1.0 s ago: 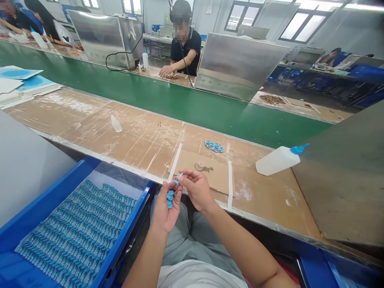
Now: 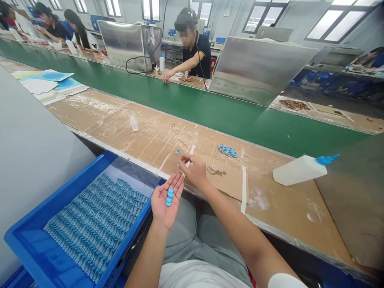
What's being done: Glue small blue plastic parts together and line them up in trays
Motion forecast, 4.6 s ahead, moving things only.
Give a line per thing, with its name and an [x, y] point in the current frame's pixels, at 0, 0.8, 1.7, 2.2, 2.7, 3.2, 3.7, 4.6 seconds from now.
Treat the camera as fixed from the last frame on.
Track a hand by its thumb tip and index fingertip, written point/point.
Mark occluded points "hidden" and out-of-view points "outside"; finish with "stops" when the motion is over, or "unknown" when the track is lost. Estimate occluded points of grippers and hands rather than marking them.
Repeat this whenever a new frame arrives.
handful of blue plastic discs: [170, 197] [187, 207] [193, 207] stops
small blue patterned plastic part: hidden hidden hidden [238, 158] [235, 168] [234, 168] [233, 170] [231, 164]
left hand: [167, 185]/[175, 175] [191, 192]/[194, 183] [198, 192]/[197, 185] stops
right hand: [181, 162]/[181, 158] [197, 198]/[190, 192] [237, 158]/[241, 155] [238, 159]/[238, 159] [236, 169]/[234, 169] [236, 171]/[233, 171] [234, 171]/[232, 173] [232, 166]/[230, 162]

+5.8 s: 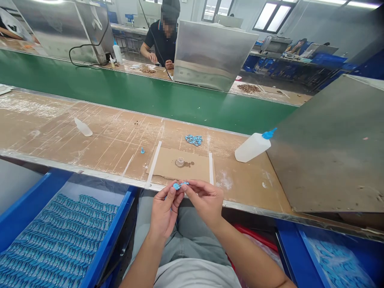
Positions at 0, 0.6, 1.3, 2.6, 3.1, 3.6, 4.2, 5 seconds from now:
blue plastic disc: [176, 186] [175, 188] [175, 193] hidden hidden [191, 198] [191, 194] [143, 154]
small blue patterned plastic part: [185, 184] [182, 187] [181, 192] hidden [205, 201] [198, 192] [197, 191] [142, 151]
left hand: [175, 188]/[174, 182] [173, 191]/[173, 184] [175, 196]/[175, 189] unknown
right hand: [185, 189]/[186, 182] [181, 192]/[183, 185] [180, 197]/[182, 191] unknown

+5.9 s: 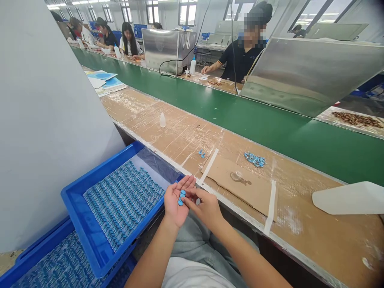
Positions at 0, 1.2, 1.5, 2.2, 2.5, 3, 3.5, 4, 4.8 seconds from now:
handful of blue plastic discs: [181, 200] [198, 208] [195, 204] [194, 203] [195, 205] [203, 208] [204, 209] [210, 205] hidden
blue plastic disc: [183, 193] [201, 192] [198, 189] [198, 187] [200, 189] [208, 191] [210, 192] [216, 187] [232, 196]
small blue patterned plastic part: hidden hidden hidden hidden [249, 154] [255, 173] [246, 171] [253, 168] [242, 196]
left hand: [179, 182]/[189, 175] [200, 193]/[200, 186] [195, 192]/[196, 183] [199, 192]/[197, 181] [200, 194]/[197, 182] [208, 196]/[208, 186] [208, 197]/[208, 188] [214, 190]/[214, 184] [232, 196]/[231, 191]
right hand: [185, 200]/[185, 193] [216, 201]/[212, 199] [257, 165]/[255, 163] [244, 155]/[242, 152] [248, 153]/[247, 152] [257, 175]/[255, 173] [248, 174]/[244, 170] [254, 170]/[254, 167] [242, 200]/[245, 193]

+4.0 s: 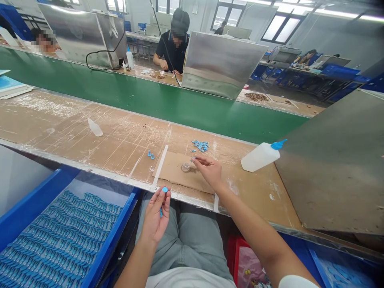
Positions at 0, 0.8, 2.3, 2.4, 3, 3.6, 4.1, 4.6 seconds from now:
handful of blue plastic discs: [161, 213] hidden [162, 216] [161, 217] hidden hidden [148, 216] [137, 216]
blue plastic disc: [165, 190] [176, 196] [171, 216] [170, 217] [166, 222] [161, 220] [153, 172] [152, 168]
small blue patterned plastic part: [193, 158] [182, 194] [178, 205] [176, 206] [172, 211] [166, 207] [157, 167] [155, 164]
left hand: [164, 194]/[163, 188] [175, 198]/[175, 191] [174, 215]/[168, 209] [174, 220]/[167, 214] [169, 222]/[161, 220] [163, 219]/[157, 216] [146, 196]/[151, 194] [134, 200]/[140, 194]
right hand: [194, 161]/[194, 157] [183, 198]/[184, 190] [174, 210]/[177, 198] [173, 213]/[175, 198] [167, 222]/[169, 195] [160, 218]/[160, 200] [155, 171]/[157, 167] [152, 161]/[153, 158]

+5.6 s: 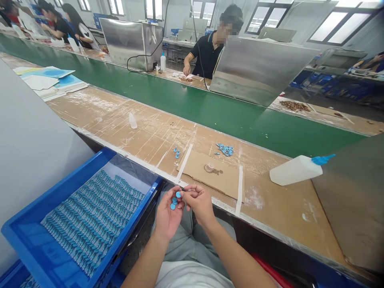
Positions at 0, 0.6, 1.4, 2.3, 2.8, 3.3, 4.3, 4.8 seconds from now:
handful of blue plastic discs: [173, 204] [177, 203] [181, 201] [186, 204] [187, 203] hidden hidden hidden
blue plastic disc: [178, 194] [186, 194] [184, 189] [191, 189] [191, 189] [192, 187] [200, 188] [200, 190]
small blue patterned plastic part: hidden hidden [217, 153] [223, 164] [219, 162] [217, 161] [208, 188] [206, 188]
left hand: [173, 191]/[178, 188] [186, 195]/[185, 188] [182, 191]/[183, 185] [190, 194]/[190, 186] [189, 193]/[189, 186] [191, 191]/[189, 184] [199, 190]/[199, 185] [199, 193]/[198, 187]
right hand: [180, 192]/[185, 190] [188, 196]/[192, 194] [218, 154]/[217, 153] [223, 166]/[222, 165] [221, 164]/[219, 161] [218, 163]/[216, 161] [210, 191]/[211, 185] [208, 194]/[209, 188]

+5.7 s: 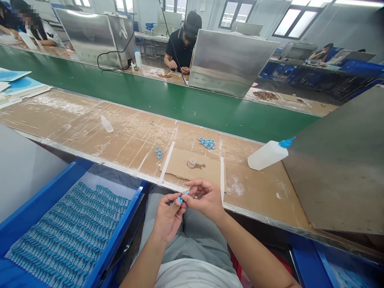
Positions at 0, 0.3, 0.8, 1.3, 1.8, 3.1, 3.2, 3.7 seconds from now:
handful of blue plastic discs: hidden hidden hidden [162, 208] [156, 206] [145, 204] [144, 202] [152, 200]
blue plastic disc: [179, 201] [176, 203] [173, 203] [170, 207] [162, 204] [156, 163] stops
small blue patterned plastic part: [185, 194] [182, 194] [178, 194] [175, 197] [166, 195] [155, 160] stops
left hand: [180, 201]/[177, 196] [176, 204]/[175, 199] [174, 203]/[171, 199] [172, 205]/[169, 202] [165, 203]/[163, 200] [138, 191]/[146, 184] [138, 191]/[146, 184] [148, 192]/[153, 189]
right hand: [182, 199]/[185, 185] [177, 199]/[178, 186] [175, 199]/[175, 184] [170, 202]/[169, 191] [164, 200]/[163, 186] [158, 174]/[157, 170] [152, 198]/[149, 192] [156, 201]/[158, 196]

